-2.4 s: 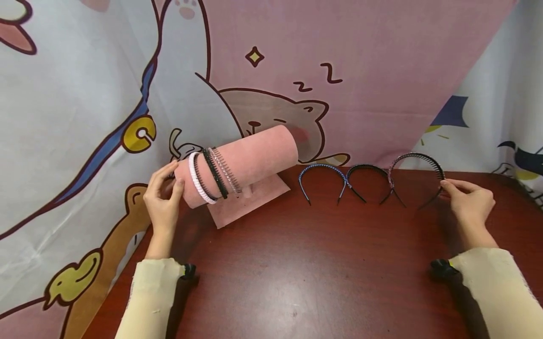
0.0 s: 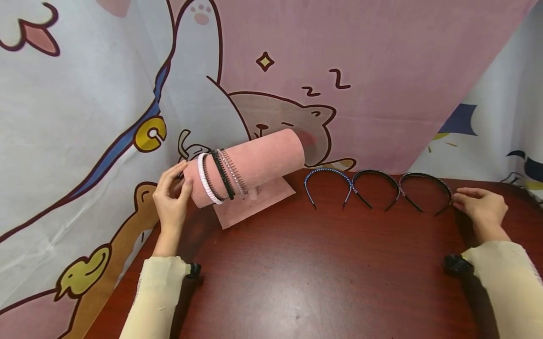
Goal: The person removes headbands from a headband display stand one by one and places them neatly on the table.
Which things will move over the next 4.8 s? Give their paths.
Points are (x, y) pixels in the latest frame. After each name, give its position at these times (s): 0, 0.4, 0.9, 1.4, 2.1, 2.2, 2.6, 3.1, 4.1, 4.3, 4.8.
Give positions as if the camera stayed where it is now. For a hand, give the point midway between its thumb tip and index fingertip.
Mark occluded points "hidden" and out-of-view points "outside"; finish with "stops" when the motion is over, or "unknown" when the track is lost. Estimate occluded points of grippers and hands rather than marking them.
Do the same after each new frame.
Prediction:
right hand: (463, 194) (461, 189) (443, 184) (424, 182) (390, 184) (386, 183) (361, 182) (312, 190) (258, 200) stops

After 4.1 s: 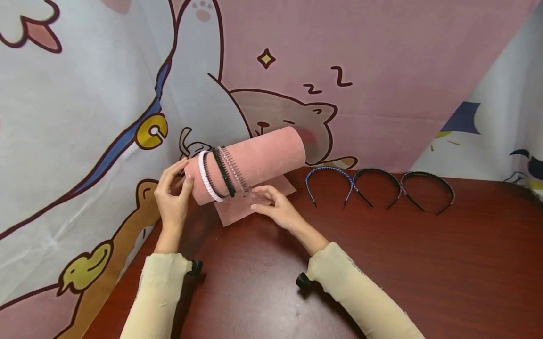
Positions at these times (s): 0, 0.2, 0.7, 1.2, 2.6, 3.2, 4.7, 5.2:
pink beaded headband: (234, 169) (234, 169) (239, 168) (248, 163) (280, 153) (288, 149) (339, 153) (366, 156)
right hand: (259, 198) (255, 199) (258, 197) (271, 187) (300, 170) (310, 162) (365, 164) (393, 168)

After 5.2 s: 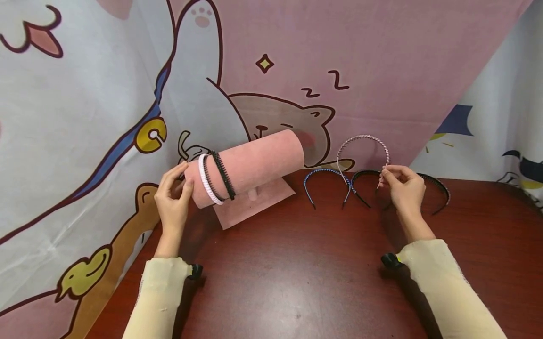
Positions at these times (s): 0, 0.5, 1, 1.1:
pink beaded headband: (363, 158) (387, 163) (421, 170) (429, 172)
right hand: (390, 169) (419, 176) (455, 185) (462, 187)

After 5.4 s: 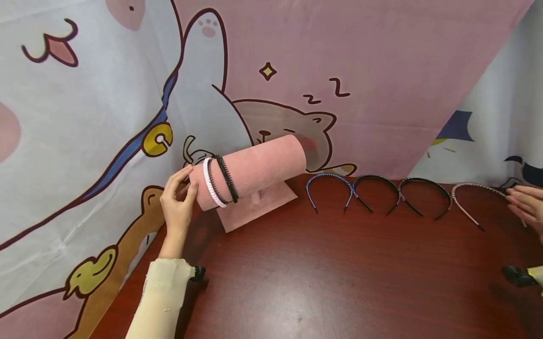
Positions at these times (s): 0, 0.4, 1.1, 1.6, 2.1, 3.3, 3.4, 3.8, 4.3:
right hand: (527, 189) (508, 193) (462, 195) (428, 197) (392, 199) (321, 204) (315, 205) (292, 206) (263, 208)

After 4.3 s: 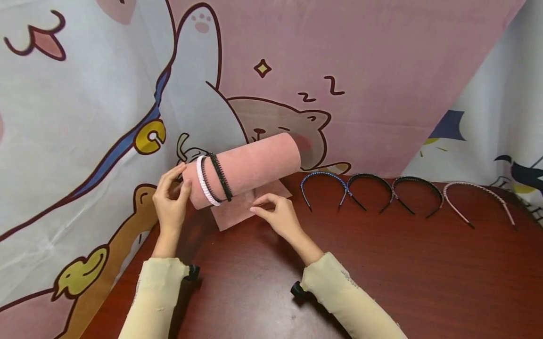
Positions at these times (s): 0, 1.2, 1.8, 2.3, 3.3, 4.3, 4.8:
black toothed headband: (221, 176) (230, 172) (245, 169) (252, 170) (281, 158) (319, 158) (325, 169)
right hand: (258, 207) (245, 197) (265, 192) (273, 195) (301, 187) (346, 185) (354, 191)

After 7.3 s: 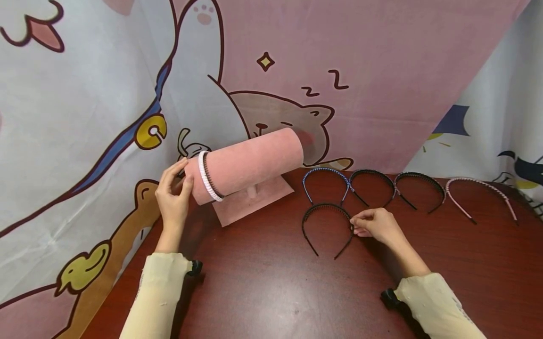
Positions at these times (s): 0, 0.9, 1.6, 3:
right hand: (358, 221) (359, 220) (357, 216) (328, 206)

